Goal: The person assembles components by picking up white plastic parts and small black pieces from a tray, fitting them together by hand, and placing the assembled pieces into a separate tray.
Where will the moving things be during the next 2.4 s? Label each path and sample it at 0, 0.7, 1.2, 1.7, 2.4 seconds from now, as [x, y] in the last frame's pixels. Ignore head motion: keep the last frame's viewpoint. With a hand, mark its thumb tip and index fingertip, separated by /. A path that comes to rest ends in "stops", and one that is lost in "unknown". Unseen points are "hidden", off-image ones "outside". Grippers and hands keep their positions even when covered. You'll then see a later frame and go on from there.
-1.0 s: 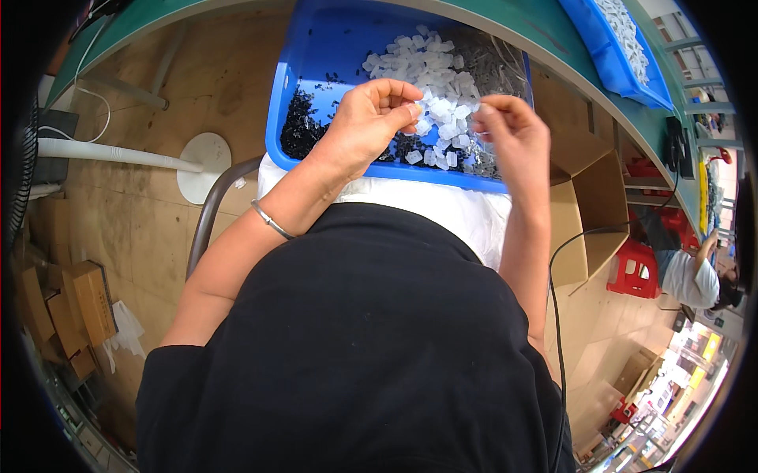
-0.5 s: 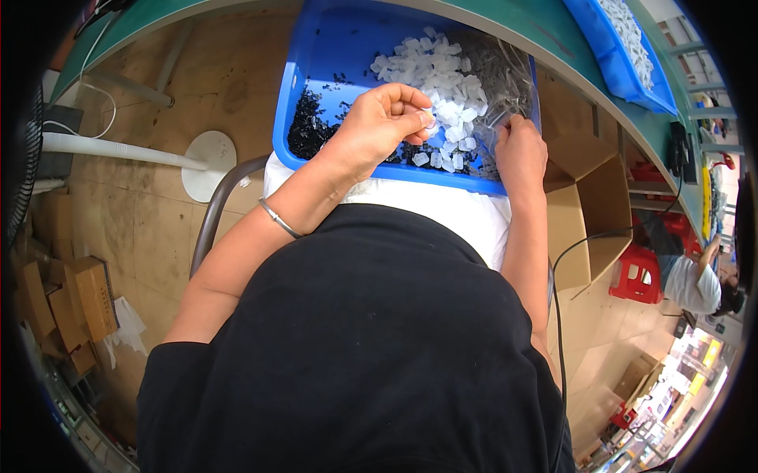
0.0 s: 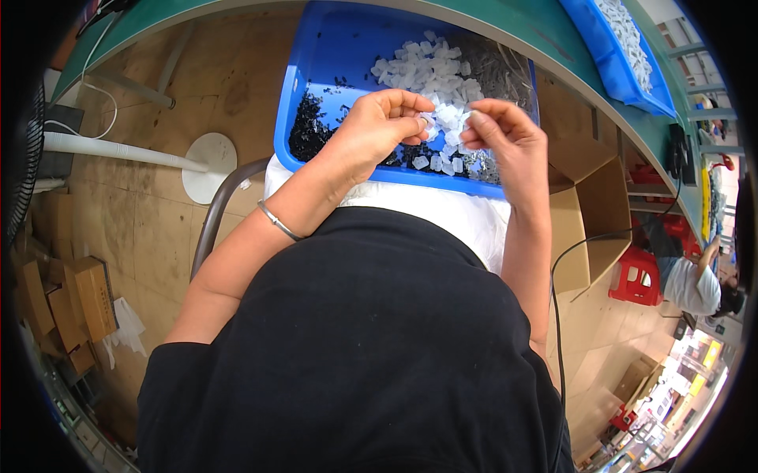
thin clear plastic piece: [467, 117] [442, 123] stops
right hand: [477, 116]/[472, 108] [451, 127]/[445, 115] [444, 129]/[446, 123] [445, 129]/[453, 122] [445, 131]/[443, 125]

